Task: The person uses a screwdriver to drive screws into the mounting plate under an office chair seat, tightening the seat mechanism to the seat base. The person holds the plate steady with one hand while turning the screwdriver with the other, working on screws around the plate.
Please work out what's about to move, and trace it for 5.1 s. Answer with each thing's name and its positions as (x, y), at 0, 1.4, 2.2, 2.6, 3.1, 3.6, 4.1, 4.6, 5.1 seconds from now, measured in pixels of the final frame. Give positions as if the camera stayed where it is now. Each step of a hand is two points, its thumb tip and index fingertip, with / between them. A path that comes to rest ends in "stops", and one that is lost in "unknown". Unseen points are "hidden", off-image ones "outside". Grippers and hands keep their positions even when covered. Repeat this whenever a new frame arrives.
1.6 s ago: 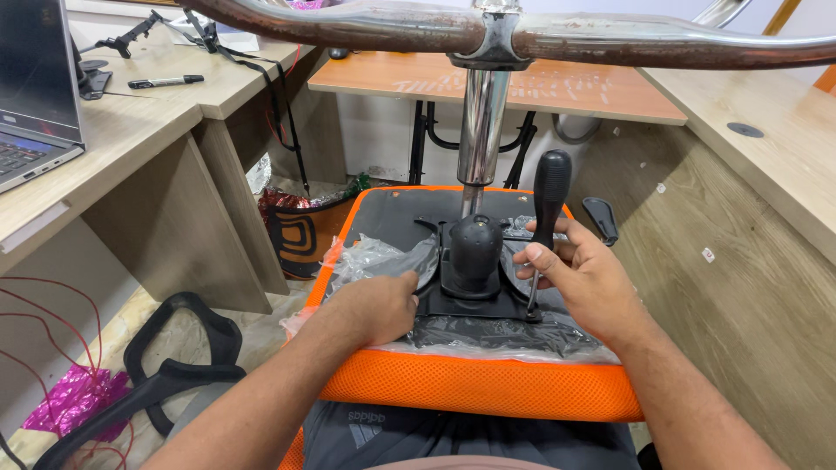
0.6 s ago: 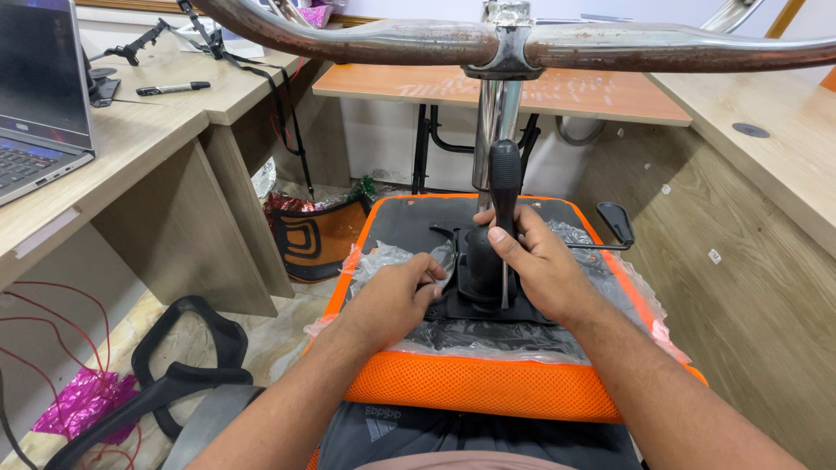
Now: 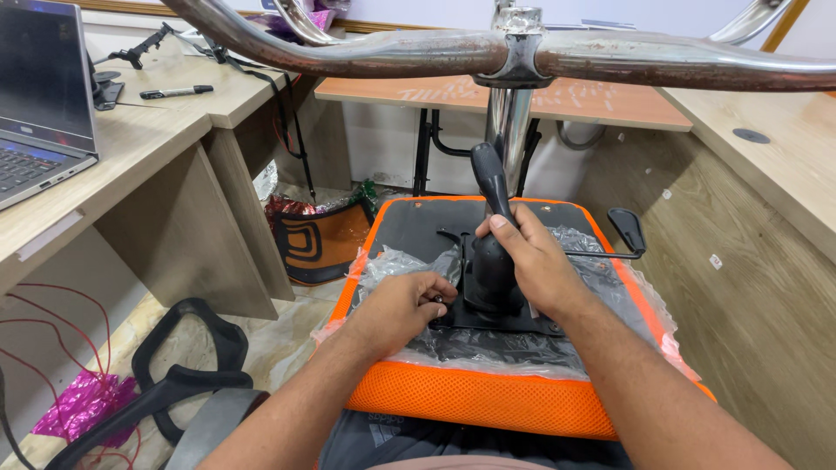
black-handled screwdriver: (502, 211) (496, 209) (475, 212) (469, 219) (460, 222) stops
left hand: (443, 312)/(451, 296) (441, 319)/(443, 314) (437, 319)/(435, 314) (445, 323)/(434, 318) (445, 319)/(435, 316) (443, 318)/(434, 315) (449, 323)/(434, 318) (441, 323)/(434, 320) (449, 331)/(428, 319)
right hand: (498, 218)/(485, 233) (497, 217)/(487, 238) (454, 221)/(460, 222) (452, 235)/(467, 230) (439, 239)/(465, 230) (440, 237)/(438, 232) (444, 242)/(440, 220) (442, 250)/(441, 234) (446, 240)/(435, 233)

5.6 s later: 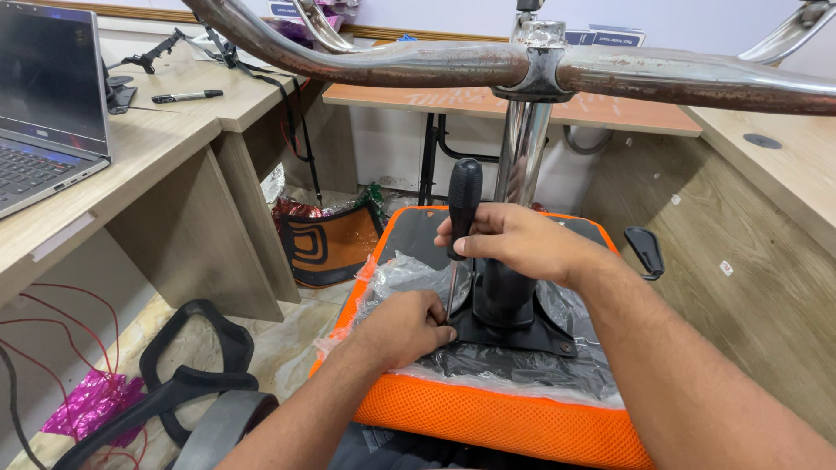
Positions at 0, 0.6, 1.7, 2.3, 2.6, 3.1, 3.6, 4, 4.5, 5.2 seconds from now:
right hand: (456, 247)/(439, 235) (459, 246)/(444, 232) (453, 254)/(453, 236) (454, 247)/(446, 229) (454, 257)/(472, 241) (453, 254)/(469, 240) (458, 252)/(447, 233) (459, 253)/(450, 234) (453, 253)/(457, 237) (459, 250)/(468, 234)

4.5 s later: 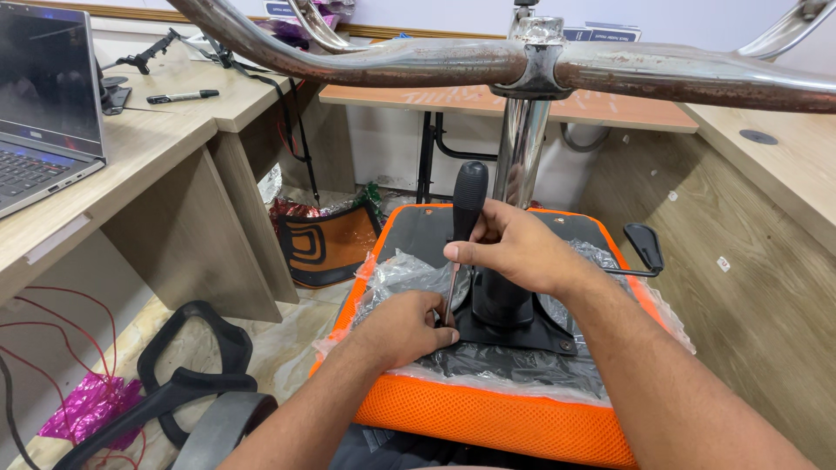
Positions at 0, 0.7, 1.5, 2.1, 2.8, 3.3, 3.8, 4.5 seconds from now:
left hand: (453, 342)/(441, 330) (453, 342)/(443, 330) (453, 341)/(442, 329) (454, 339)/(444, 327) (451, 338)/(444, 330) (442, 334)/(450, 315) (430, 325)/(452, 314) (429, 326)/(453, 318)
right hand: (449, 252)/(454, 236) (455, 249)/(464, 233) (456, 252)/(466, 241) (459, 250)/(474, 246) (462, 249)/(459, 238) (459, 256)/(468, 249) (460, 259)/(477, 251) (461, 256)/(473, 244)

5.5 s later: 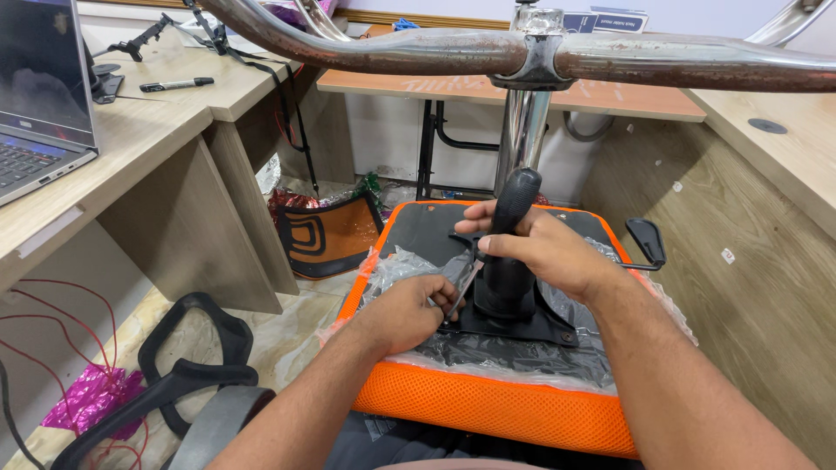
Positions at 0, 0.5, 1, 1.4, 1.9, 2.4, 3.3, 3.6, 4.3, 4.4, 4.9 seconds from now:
black-handled screwdriver: (498, 234) (483, 228) (477, 229) (478, 230) (484, 231) (493, 231) (492, 231) (498, 232) (487, 232) stops

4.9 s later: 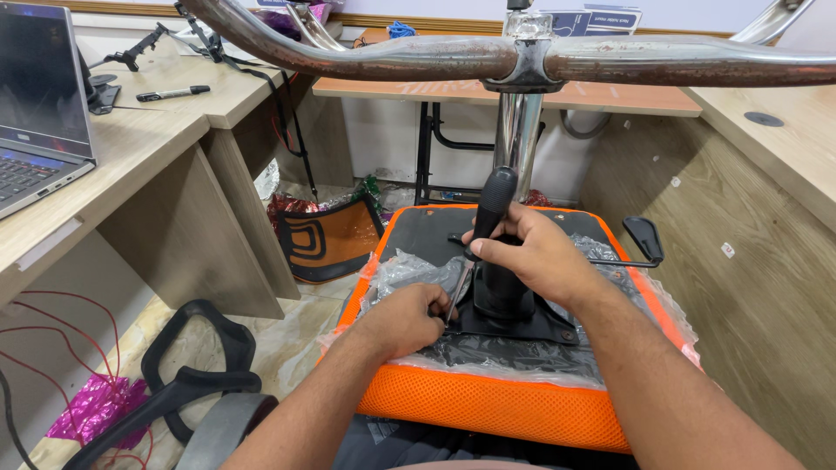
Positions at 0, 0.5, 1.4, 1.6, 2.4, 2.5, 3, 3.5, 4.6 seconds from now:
right hand: (475, 248)/(471, 229) (469, 253)/(482, 236) (475, 245)/(470, 220) (469, 251)/(483, 239) (463, 255)/(472, 234) (463, 256)/(474, 235) (463, 252)/(469, 231) (485, 227)/(476, 213) (499, 202)/(482, 175)

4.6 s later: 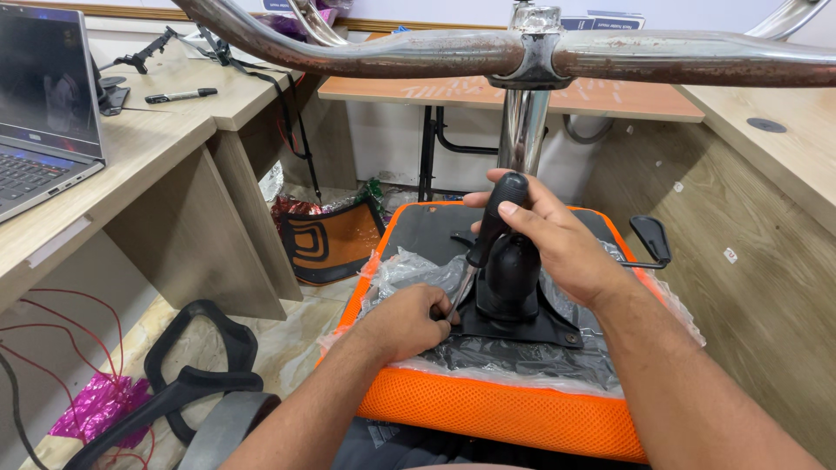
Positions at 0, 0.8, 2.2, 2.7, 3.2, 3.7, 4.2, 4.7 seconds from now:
black-handled screwdriver: (489, 234) (493, 236) (570, 260) (605, 236) (588, 232) (577, 237) (570, 237) (564, 235)
orange office chair seat with chrome base: (507, 290) (507, 290) (486, 278) stops
left hand: (445, 329)/(448, 325) (446, 332)/(447, 325) (519, 345)/(533, 338) (558, 338)/(549, 328) (553, 333)/(537, 325) stops
right hand: (508, 205)/(490, 178) (510, 213)/(494, 183) (559, 235)/(554, 218) (600, 225)/(608, 206) (577, 228)/(583, 213) (565, 237)/(565, 226) (554, 241)/(562, 229) (555, 245)/(559, 239)

